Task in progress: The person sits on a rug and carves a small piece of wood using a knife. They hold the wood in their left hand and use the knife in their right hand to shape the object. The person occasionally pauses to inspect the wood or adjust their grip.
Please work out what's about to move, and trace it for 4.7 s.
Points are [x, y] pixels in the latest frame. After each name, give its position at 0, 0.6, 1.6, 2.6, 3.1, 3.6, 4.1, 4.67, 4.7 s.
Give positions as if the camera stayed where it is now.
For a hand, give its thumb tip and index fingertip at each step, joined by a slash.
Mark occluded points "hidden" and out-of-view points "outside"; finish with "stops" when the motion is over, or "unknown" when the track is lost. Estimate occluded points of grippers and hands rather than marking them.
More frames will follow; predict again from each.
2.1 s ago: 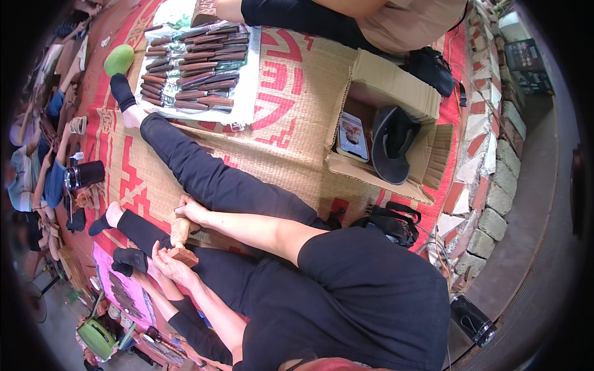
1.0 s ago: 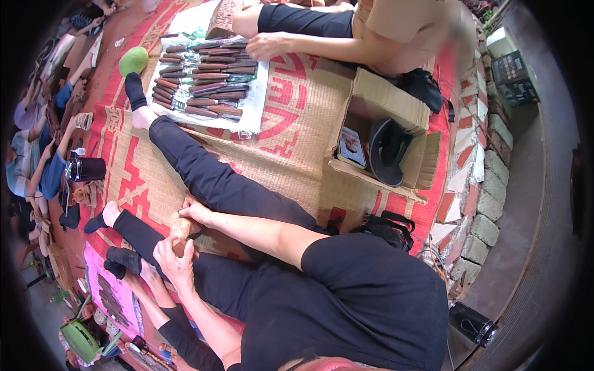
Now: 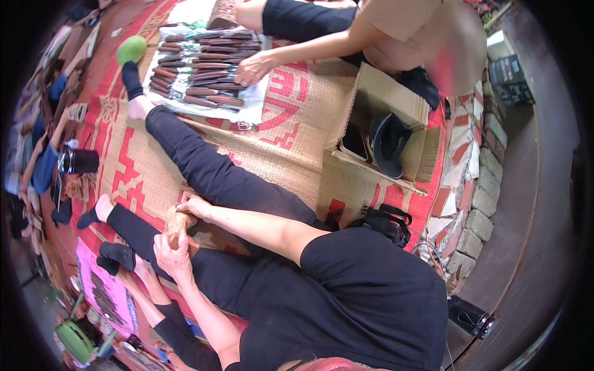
small carving blade: [176, 206] [169, 206] [179, 195] [173, 192] [176, 196] [171, 194] stops
right hand: [176, 209]/[182, 206] [165, 205]/[171, 205] [178, 198]/[185, 194] [172, 196]/[178, 190] [175, 201]/[181, 192] [169, 200]/[177, 194] stops

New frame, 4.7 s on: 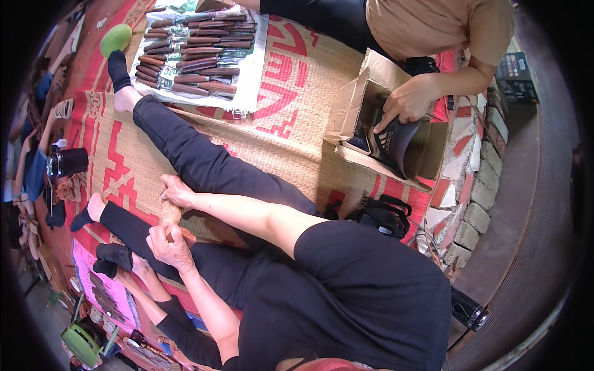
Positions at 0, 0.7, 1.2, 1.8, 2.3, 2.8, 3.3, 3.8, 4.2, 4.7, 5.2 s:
carved wooden figurine with block base: [171, 217] [172, 210] [173, 215] [175, 219] [175, 218] [171, 222] [168, 226] [166, 226] [165, 225] [164, 225] [155, 231]
small carving blade: [162, 192] [160, 181] hidden hidden hidden hidden [174, 181] [176, 168] [178, 170] [177, 179] [168, 182]
left hand: [173, 223]/[170, 228] [172, 220]/[169, 225] [173, 224]/[169, 230] [178, 231]/[174, 237] [182, 228]/[175, 232] [176, 228]/[174, 232] [187, 231]/[182, 238] [182, 230]/[179, 238] [184, 225]/[179, 232] [181, 224]/[176, 232] [156, 243]/[161, 243]
right hand: [162, 197]/[166, 190] [154, 184]/[161, 179] [154, 184]/[156, 182] [151, 196]/[154, 189] [152, 198]/[157, 192] [167, 192]/[171, 183] [172, 187]/[177, 183] [172, 170]/[177, 169] [178, 174]/[183, 172] [176, 179]/[183, 178] [169, 185]/[176, 180]

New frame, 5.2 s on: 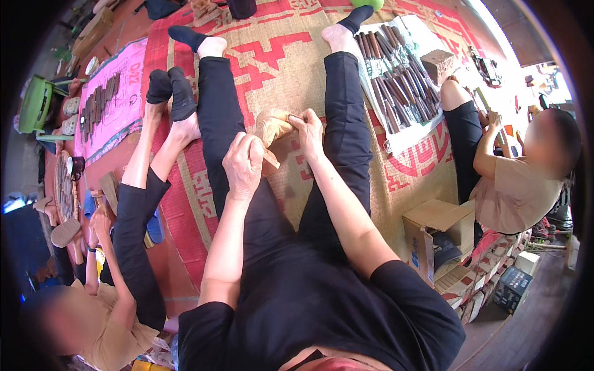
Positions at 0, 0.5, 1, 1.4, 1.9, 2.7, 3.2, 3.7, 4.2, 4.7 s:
small carving blade: [292, 116] [283, 112] [286, 112] [282, 111] [283, 111] [289, 107] [290, 108] [282, 109] stops
left hand: [258, 140]/[257, 145] [251, 139]/[251, 147] [259, 139]/[256, 146] [246, 141]/[247, 148] [245, 137]/[246, 145] [236, 135]/[239, 143] [230, 135]/[237, 144] [231, 134]/[236, 143] [237, 134]/[240, 145] [237, 134]/[241, 144]
right hand: [291, 119]/[298, 123] [277, 112]/[283, 111] [283, 112]/[290, 112] [279, 113]/[285, 114] [277, 112]/[285, 111] [286, 108]/[292, 113] stops

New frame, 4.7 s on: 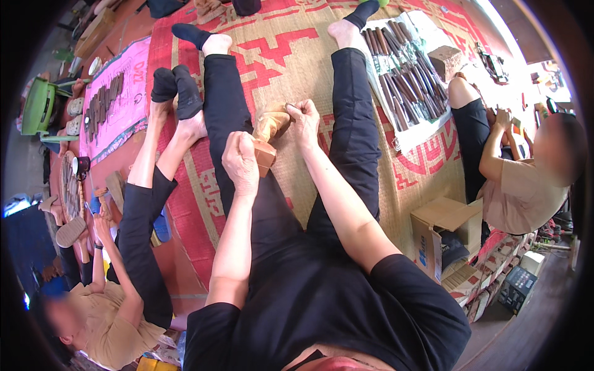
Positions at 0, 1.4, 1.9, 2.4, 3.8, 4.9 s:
carved wooden figurine with block base: [267, 130] [271, 128] [280, 125] [273, 127] stops
small carving blade: [291, 106] [297, 97] [299, 96] [303, 100] [295, 99] [297, 96]
left hand: [244, 132]/[248, 142] [254, 133]/[255, 141] [255, 129]/[255, 139] [254, 133]/[255, 139] [259, 131]/[259, 138] [274, 131]/[271, 136]
right hand: [290, 105]/[295, 109] [294, 98]/[300, 101] [295, 95]/[300, 99] [299, 98]/[304, 102] [292, 101]/[296, 101] [297, 96]/[304, 100]

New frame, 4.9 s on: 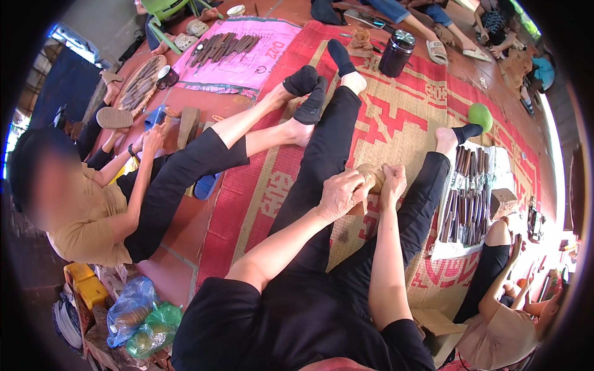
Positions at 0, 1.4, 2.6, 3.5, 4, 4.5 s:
small carving blade: [386, 167] [386, 169] [372, 173] [378, 173] [379, 171] [384, 168]
left hand: [367, 185]/[360, 186] [369, 200]/[358, 200] [367, 206]/[356, 206] [365, 200]/[356, 201] [362, 197]/[352, 199] [358, 183]/[349, 187]
right hand: [386, 167]/[388, 174] [384, 168]/[389, 173] [370, 171]/[375, 174] [376, 173]/[380, 176] [376, 172]/[381, 176] [383, 168]/[388, 172]

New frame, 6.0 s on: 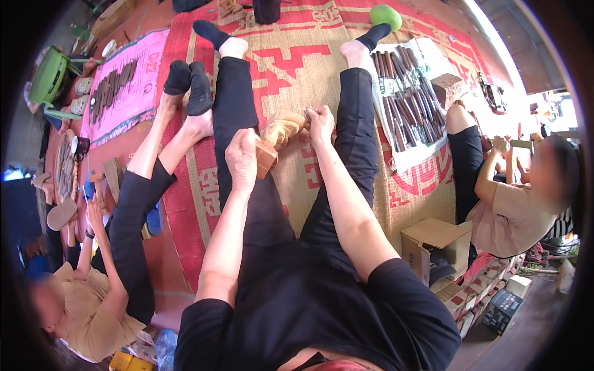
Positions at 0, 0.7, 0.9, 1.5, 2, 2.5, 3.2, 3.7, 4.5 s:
carved wooden figurine with block base: [278, 135] [280, 149] stops
small carving blade: [308, 110] [305, 127] [304, 127] [305, 129] [303, 131] [301, 133] [288, 120] [292, 121] [297, 120]
left hand: [245, 132]/[252, 145] [236, 142]/[245, 138] [253, 141]/[255, 138] [272, 142]/[264, 147] [262, 142]/[260, 143] [262, 138]/[257, 143] [262, 138]/[258, 143] [264, 141]/[259, 146] [263, 136]/[259, 142]
right hand: [306, 110]/[309, 113] [305, 127]/[305, 129] [304, 127]/[304, 130] [305, 129]/[304, 130] [302, 131]/[302, 132] [297, 133]/[299, 134] [284, 120]/[291, 121] [293, 118]/[299, 121] [293, 119]/[299, 122]

